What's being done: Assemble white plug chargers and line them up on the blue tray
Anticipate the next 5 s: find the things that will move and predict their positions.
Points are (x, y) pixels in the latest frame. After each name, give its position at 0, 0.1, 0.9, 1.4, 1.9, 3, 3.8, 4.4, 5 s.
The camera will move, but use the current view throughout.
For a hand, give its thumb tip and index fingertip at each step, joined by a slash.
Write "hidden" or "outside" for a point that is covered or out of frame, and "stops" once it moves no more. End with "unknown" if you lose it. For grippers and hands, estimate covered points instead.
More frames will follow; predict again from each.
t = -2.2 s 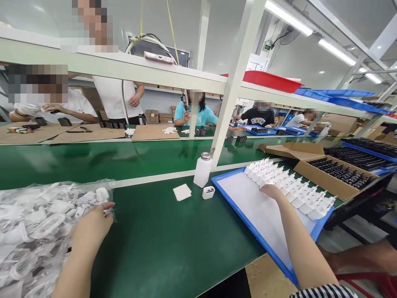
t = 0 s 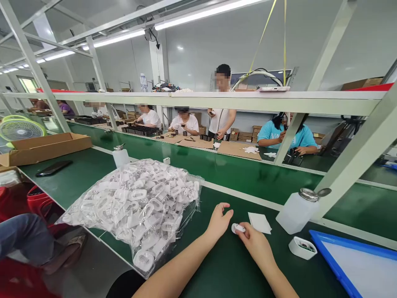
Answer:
white pronged plug cap: (238, 228) (236, 229) (236, 227) (237, 227) (238, 222) (241, 221) (238, 223) (239, 222) (246, 230)
white charger body: (166, 161) (166, 161) (166, 161) (166, 161) hidden (238, 222) (235, 224) (237, 218) (253, 244)
left hand: (232, 209)/(231, 205) (237, 202)/(234, 196) (218, 188)/(218, 187) (216, 186)/(214, 182) unknown
right hand: (238, 230)/(237, 230) (239, 231)/(237, 230) (240, 230)/(237, 229) (240, 229)/(237, 227) (241, 225)/(238, 222) (244, 223)/(241, 218) (241, 228)/(238, 220) (242, 231)/(244, 231) (249, 242)/(249, 231)

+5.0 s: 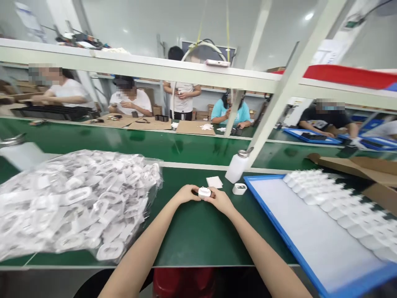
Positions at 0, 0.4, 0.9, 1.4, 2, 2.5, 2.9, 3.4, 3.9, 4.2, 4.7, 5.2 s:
white pronged plug cap: (204, 191) (304, 187) (315, 202) (318, 203) (315, 200) (313, 201) (311, 203) hidden hidden hidden hidden hidden
white charger body: (204, 196) (305, 192) (312, 208) (315, 209) (312, 205) (310, 205) (307, 208) hidden hidden hidden hidden hidden
right hand: (206, 198)/(206, 191) (294, 191)/(298, 188) (306, 204)/(305, 205) (310, 210)/(309, 206) (304, 205)/(305, 203) (305, 203)/(304, 201) (306, 204)/(304, 203) (217, 186)/(217, 175) (238, 151)/(243, 149) stops

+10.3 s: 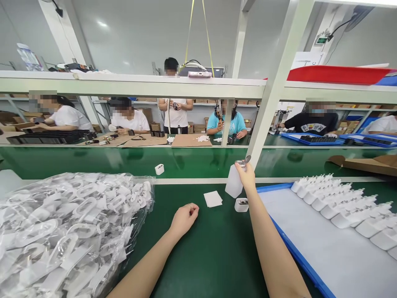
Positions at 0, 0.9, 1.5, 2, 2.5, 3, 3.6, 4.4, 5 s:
white charger body: (159, 169) (177, 168) (185, 168) (191, 182) (192, 203) (194, 203) (195, 202) (200, 210) (200, 210)
left hand: (196, 209)/(197, 213) (179, 174)/(180, 172) (187, 174)/(188, 169) (189, 184)/(192, 180) (192, 208)/(199, 203) (194, 209)/(200, 203) (194, 209)/(200, 203) (169, 204)/(169, 200) (161, 202)/(153, 199)
right hand: (237, 162)/(239, 161) (238, 170)/(249, 158) (239, 169)/(245, 156) (240, 171)/(241, 159) (233, 169)/(234, 161) stops

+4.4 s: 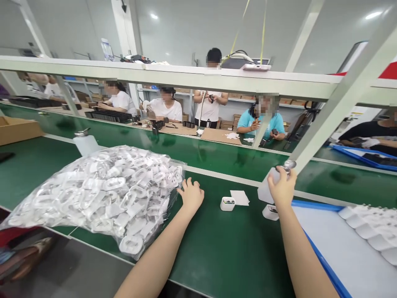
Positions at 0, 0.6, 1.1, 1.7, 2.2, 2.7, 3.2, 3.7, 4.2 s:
white pronged plug cap: hidden hidden (178, 179) (200, 187) (224, 195) (230, 198) stops
left hand: (200, 190)/(199, 186) (192, 186)/(185, 181) (194, 184)/(187, 180) (211, 188)/(210, 181) (221, 195)/(229, 191) (226, 196)/(231, 194) (230, 203)/(228, 196) (229, 205)/(227, 195) (230, 205)/(229, 201)
right hand: (270, 174)/(275, 165) (273, 174)/(275, 164) (274, 175)/(282, 165) (231, 197)/(233, 187) (237, 188)/(235, 182) (230, 203)/(229, 196) (230, 199)/(231, 195) (231, 200)/(230, 197) (232, 203)/(231, 203)

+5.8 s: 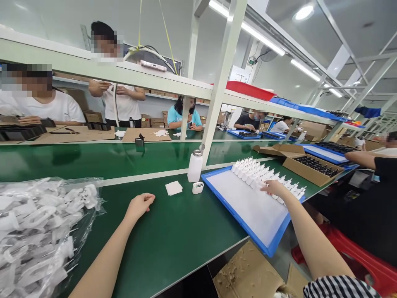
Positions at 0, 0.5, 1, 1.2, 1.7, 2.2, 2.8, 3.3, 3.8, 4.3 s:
white charger body: (270, 191) (259, 195) hidden hidden hidden hidden hidden hidden hidden hidden
white pronged plug cap: (270, 185) (259, 189) hidden hidden hidden hidden hidden hidden hidden hidden
white square wipe: (174, 188) (174, 188) (174, 188) (170, 188) (201, 148) (202, 150) (201, 150) (202, 150) (202, 149) (205, 148)
right hand: (260, 187)/(261, 182) (255, 191)/(255, 193) (179, 195)/(178, 190) (166, 191)/(167, 190) (199, 147)/(197, 145) (198, 150)/(195, 149) (199, 150)/(196, 149) (199, 150)/(196, 148) (200, 149)/(196, 148) (208, 145)/(204, 143)

